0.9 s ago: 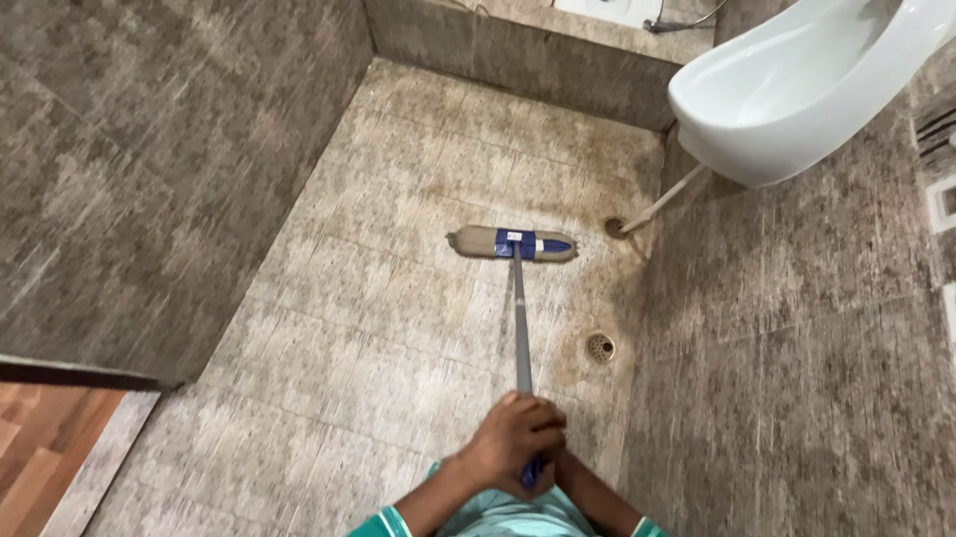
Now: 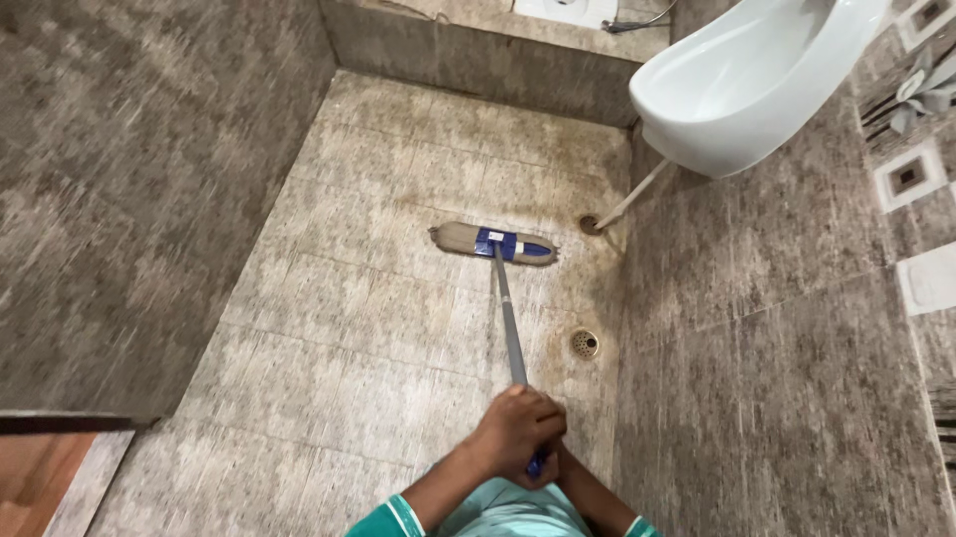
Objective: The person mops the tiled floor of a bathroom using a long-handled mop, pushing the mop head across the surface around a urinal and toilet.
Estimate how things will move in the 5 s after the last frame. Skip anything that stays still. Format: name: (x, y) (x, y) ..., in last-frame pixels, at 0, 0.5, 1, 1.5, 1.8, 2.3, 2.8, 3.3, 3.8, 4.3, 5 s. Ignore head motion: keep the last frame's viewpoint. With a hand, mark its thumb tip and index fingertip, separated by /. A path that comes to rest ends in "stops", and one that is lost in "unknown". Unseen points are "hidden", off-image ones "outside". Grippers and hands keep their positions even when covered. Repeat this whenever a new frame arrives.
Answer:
blue flat mop with long grey handle: (506, 301) (508, 284) (496, 299) (495, 286) (498, 307) (497, 284) (495, 292) (498, 301) (510, 272) (507, 284) (510, 261)
left hand: (549, 460)/(557, 433) (543, 425)/(553, 392) (530, 465)/(539, 430) (524, 432)/(531, 404) (541, 479)/(549, 443) (521, 425)/(532, 388) (528, 428)/(543, 400) (519, 444)/(525, 416) (532, 379)/(527, 384) (564, 395)/(551, 407) (546, 350)/(541, 356)
right hand: (536, 395)/(515, 395) (511, 410)/(503, 397) (519, 411)/(506, 406) (508, 398)/(496, 392) (531, 409)/(512, 410) (512, 373)/(500, 382) (515, 390)/(499, 392) (507, 399)/(493, 400) (516, 352)/(504, 355) (537, 372)/(525, 375) (529, 331)/(521, 336)

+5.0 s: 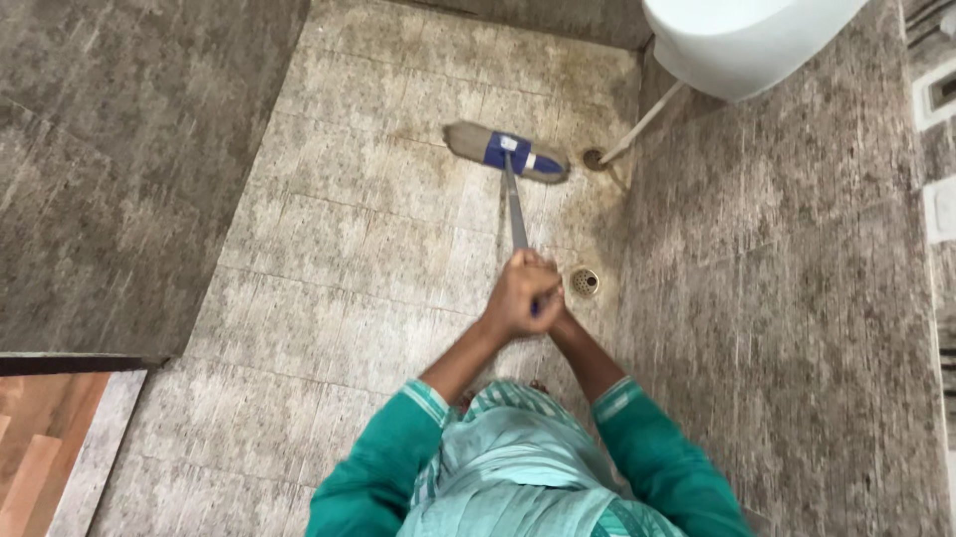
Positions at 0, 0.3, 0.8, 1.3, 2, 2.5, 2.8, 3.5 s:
blue flat mop with long grey handle: (512, 195) (511, 222) (528, 192) (519, 202) (500, 304) (507, 326) (505, 333) (509, 313)
left hand: (556, 291)/(551, 298) (572, 376)/(558, 369) (567, 301)/(558, 313) (576, 285)/(565, 297) (593, 457)/(568, 434) (606, 464)/(580, 454) (592, 525)/(573, 517) (586, 469)/(574, 468)
right hand: (537, 271)/(528, 277) (545, 333)/(535, 347) (530, 287)/(533, 295) (526, 277)/(522, 281) (528, 370)/(516, 367) (513, 385)/(515, 382) (504, 420)/(522, 425) (498, 393)/(513, 403)

